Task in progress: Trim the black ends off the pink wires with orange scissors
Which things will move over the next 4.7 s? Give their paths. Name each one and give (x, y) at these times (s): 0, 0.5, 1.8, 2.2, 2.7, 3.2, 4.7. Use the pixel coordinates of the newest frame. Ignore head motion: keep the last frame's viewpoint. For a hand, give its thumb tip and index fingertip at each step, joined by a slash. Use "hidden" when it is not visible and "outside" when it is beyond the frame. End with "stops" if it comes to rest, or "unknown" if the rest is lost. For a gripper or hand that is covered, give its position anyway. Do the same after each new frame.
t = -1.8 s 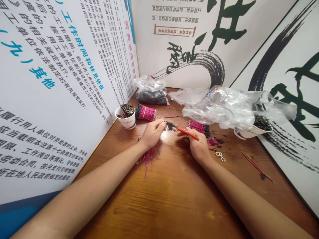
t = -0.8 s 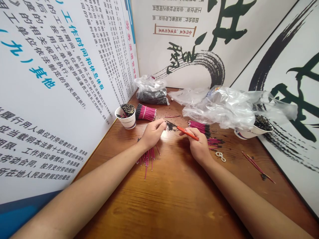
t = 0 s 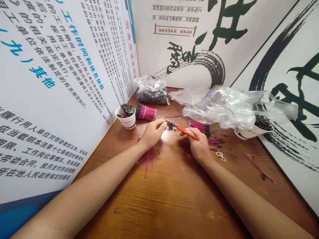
orange scissors: (185, 131) (185, 132) (183, 132) (178, 134) (182, 133) (187, 133) (193, 131)
left hand: (167, 123)/(163, 131) (167, 123)/(163, 130) (166, 121)/(165, 127) (166, 121)/(165, 124) (168, 123)/(167, 130) (161, 119)/(160, 121) (167, 128)/(166, 133)
right hand: (185, 130)/(180, 136) (184, 130)/(180, 136) (182, 132)/(178, 136) (176, 138)/(177, 139) (180, 133)/(184, 141) (182, 132)/(186, 138) (201, 132)/(198, 132)

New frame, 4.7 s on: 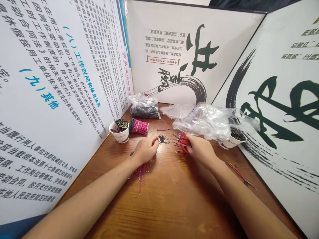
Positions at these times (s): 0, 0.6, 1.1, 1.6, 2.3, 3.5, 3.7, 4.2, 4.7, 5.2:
orange scissors: (182, 143) (180, 147) (175, 146) (174, 147) (169, 150) (175, 144) stops
pink wire with black end: (158, 138) (157, 137) (157, 137) (158, 137) (160, 139) (158, 137) (158, 137) (148, 142) hidden hidden
left hand: (158, 141)/(157, 146) (157, 139)/(153, 146) (158, 141)/(156, 145) (159, 139)/(158, 145) (160, 139)/(159, 145) (158, 138)/(158, 142) (158, 138)/(156, 144) (148, 136)/(148, 142) (147, 137)/(144, 145) (148, 139)/(150, 146)
right hand: (189, 144)/(187, 144) (185, 147)/(184, 148) (181, 147)/(178, 144) (178, 148)/(177, 146) (168, 151)/(171, 154) (177, 146)/(178, 145) stops

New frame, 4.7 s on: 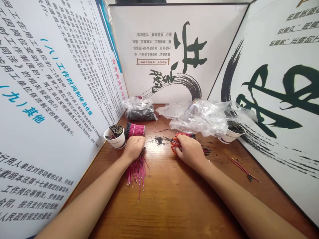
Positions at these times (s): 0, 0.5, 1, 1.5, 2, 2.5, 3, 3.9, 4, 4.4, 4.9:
orange scissors: (174, 143) (173, 143) (174, 143) (168, 152) (168, 152) (169, 150) stops
pink wire with black end: hidden hidden hidden (161, 149) (155, 144) (155, 138) stops
left hand: (144, 141)/(141, 149) (145, 142)/(148, 149) (145, 141)/(146, 149) (159, 148)/(157, 151) (153, 134)/(151, 140) (155, 138)/(156, 142) (157, 140)/(158, 145) (157, 139)/(158, 143) stops
right hand: (178, 145)/(176, 141) (177, 146)/(175, 143) (175, 146)/(174, 144) (167, 154)/(170, 154) (167, 154)/(171, 155) (167, 150)/(172, 154) stops

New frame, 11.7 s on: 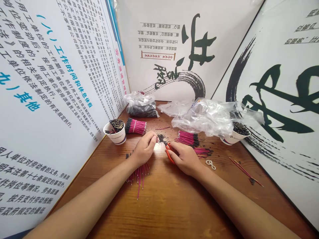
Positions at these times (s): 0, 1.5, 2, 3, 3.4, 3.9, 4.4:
right hand: (168, 150)/(173, 155) (167, 151)/(173, 154) (167, 150)/(173, 155) (169, 149)/(172, 152) (171, 147)/(171, 146) (170, 148)/(169, 147) (169, 149)/(168, 149)

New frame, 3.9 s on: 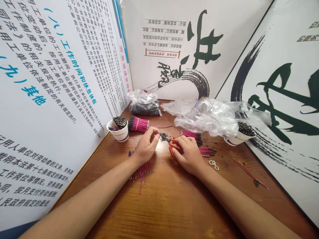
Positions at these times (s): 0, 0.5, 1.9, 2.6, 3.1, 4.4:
right hand: (172, 147)/(172, 146) (171, 147)/(171, 148) (170, 147)/(174, 152) stops

